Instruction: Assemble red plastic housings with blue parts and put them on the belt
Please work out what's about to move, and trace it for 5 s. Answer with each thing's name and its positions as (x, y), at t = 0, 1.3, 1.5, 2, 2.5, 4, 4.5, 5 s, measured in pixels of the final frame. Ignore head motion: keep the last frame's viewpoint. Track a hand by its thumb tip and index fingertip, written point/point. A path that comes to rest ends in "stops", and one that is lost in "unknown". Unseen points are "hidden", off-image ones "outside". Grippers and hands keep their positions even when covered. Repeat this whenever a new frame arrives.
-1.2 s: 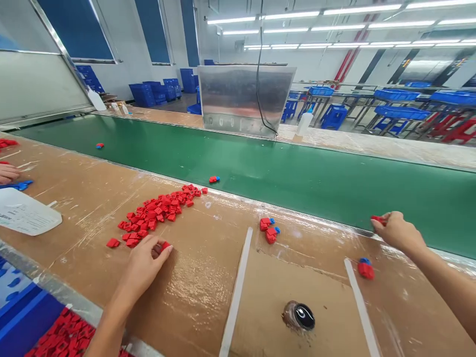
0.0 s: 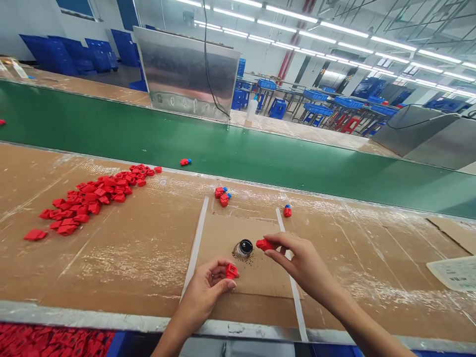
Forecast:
red housing with blue part: (266, 244) (253, 247) (253, 246) (244, 278) (241, 283) (313, 222) (309, 216) (309, 216)
red plastic housing: (232, 271) (228, 280) (229, 280) (232, 284) (231, 285) (307, 221) (303, 214) (303, 214)
red housing with blue part: (185, 162) (185, 162) (185, 162) (185, 162) (185, 162) (185, 162) (185, 162) (234, 145)
left hand: (238, 280)/(236, 270) (235, 289)/(234, 279) (236, 292)/(235, 282) (238, 295)/(239, 283) (237, 296)/(240, 287) unknown
right hand: (268, 247)/(263, 242) (255, 248)/(251, 242) (255, 250)/(251, 244) (246, 282)/(238, 272) (243, 288)/(238, 288) (316, 219)/(316, 218) (279, 174)/(275, 171) (251, 180)/(254, 178)

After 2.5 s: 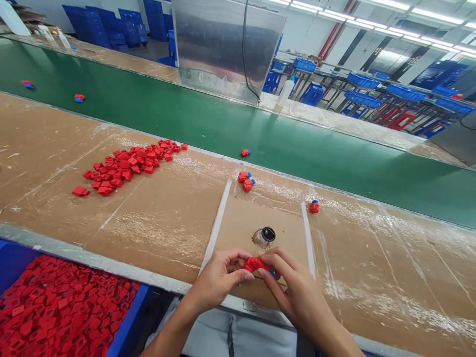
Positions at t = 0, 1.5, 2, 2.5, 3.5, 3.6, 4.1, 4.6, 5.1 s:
red housing with blue part: (263, 264) (342, 220) (338, 213) stops
red plastic housing: (251, 264) (335, 218) (330, 209) stops
red housing with blue part: (245, 153) (245, 153) (245, 153) (286, 124) (329, 240) (318, 236) (285, 232) (276, 233) (274, 238)
red plastic housing: (80, 190) (80, 190) hidden hidden (251, 252) (250, 252) (251, 256) stops
right hand: (263, 269)/(258, 268) (346, 217)/(345, 216) (310, 163)/(305, 160) (277, 166)/(280, 165) (312, 246)/(304, 240) (304, 243)/(298, 238) (282, 237)/(277, 231) (280, 237)/(275, 232) (278, 247)/(272, 236)

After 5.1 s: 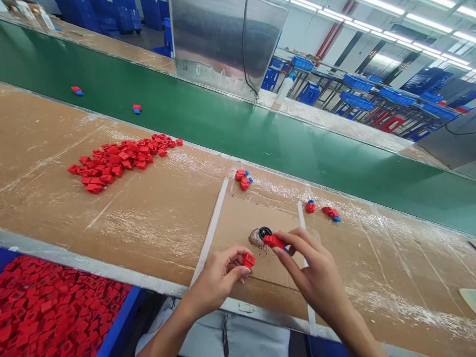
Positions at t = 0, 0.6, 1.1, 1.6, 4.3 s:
red housing with blue part: (274, 242) (257, 262) (254, 268) (273, 271) hidden
left hand: (251, 268)/(256, 262) (251, 270)/(258, 259) (245, 275)/(256, 277) (252, 275)/(259, 271) (121, 189)/(114, 186)
right hand: (276, 248)/(270, 237) (263, 266)/(257, 257) (263, 274)/(253, 271) (265, 271)/(256, 268) (339, 231)/(340, 225)

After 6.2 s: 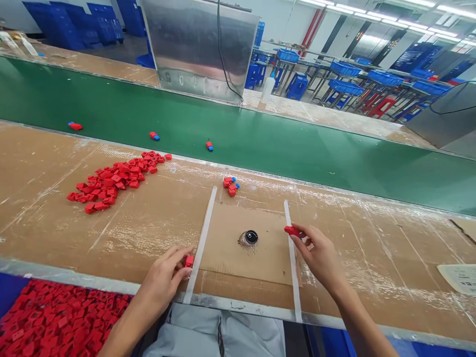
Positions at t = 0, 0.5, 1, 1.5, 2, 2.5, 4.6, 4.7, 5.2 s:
red housing with blue part: (293, 231) (263, 239) (259, 240) (261, 251) (255, 265) (249, 271) hidden hidden hidden
red plastic housing: (189, 261) (242, 268) (240, 264) (241, 264) (242, 267) (241, 271) hidden hidden hidden
red housing with blue part: (210, 146) (210, 146) (210, 146) (210, 146) (210, 146) (210, 146) (268, 161) (274, 166) (269, 241)
red plastic housing: hidden hidden hidden hidden hidden hidden (185, 243) (203, 246) (243, 264)
left hand: (187, 266)/(197, 253) (246, 272)/(246, 265) (245, 272)/(244, 264) (246, 272)/(246, 264) (248, 274)/(247, 268) (243, 277)/(248, 279) (197, 247)/(196, 240) (209, 250)/(208, 241) (249, 275)/(249, 266)
right hand: (293, 234)/(291, 226) (265, 241)/(257, 234) (261, 242)/(254, 236) (262, 254)/(256, 245) (255, 269)/(247, 259) (252, 273)/(246, 276) (264, 161)/(266, 159) (271, 169)/(272, 164) (271, 243)/(265, 235)

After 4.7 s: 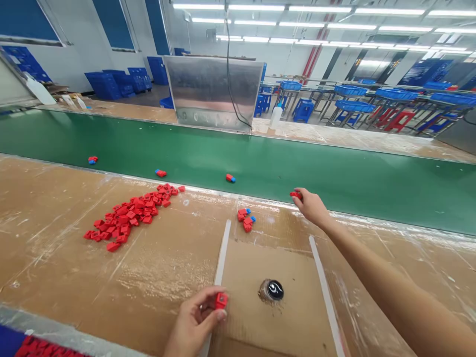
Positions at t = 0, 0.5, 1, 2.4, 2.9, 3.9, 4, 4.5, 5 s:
red housing with blue part: (296, 194) (307, 307) (292, 306) outside outside hidden hidden hidden hidden
red plastic housing: (221, 300) (271, 331) (274, 341) (269, 337) (272, 340) hidden hidden hidden hidden
red housing with blue part: (231, 178) (231, 178) (231, 178) (231, 178) (231, 178) (231, 178) (231, 178) (294, 196) (309, 312)
red plastic housing: hidden hidden hidden hidden hidden (110, 258) (112, 264) (166, 279) (255, 310)
left hand: (228, 307)/(226, 291) (282, 351)/(279, 335) outside/(281, 343) (274, 350)/(282, 343) (278, 353)/(286, 348) (119, 253)/(119, 256) (119, 261)/(120, 264) (168, 285)/(164, 270) (261, 322)/(261, 306)
right hand: (293, 197)/(293, 192) (308, 305)/(297, 289) (294, 304)/(286, 291) (288, 351)/(275, 338) (286, 351)/(276, 340) unknown

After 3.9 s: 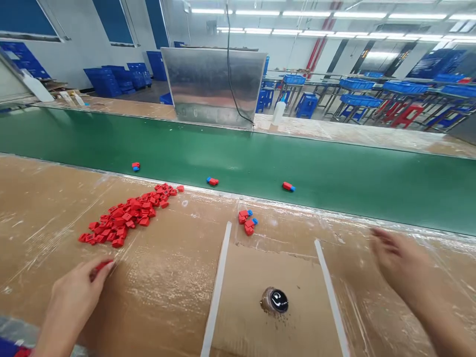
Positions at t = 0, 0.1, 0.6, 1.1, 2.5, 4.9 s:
red housing with blue part: (288, 186) (288, 186) (299, 199) outside outside hidden
red plastic housing: (103, 265) (105, 271) (161, 288) (257, 325) (266, 343) hidden
left hand: (112, 259)/(113, 262) (113, 267)/(115, 270) (164, 295)/(160, 278) (263, 339)/(263, 320) outside/(277, 342) (132, 245)/(128, 251)

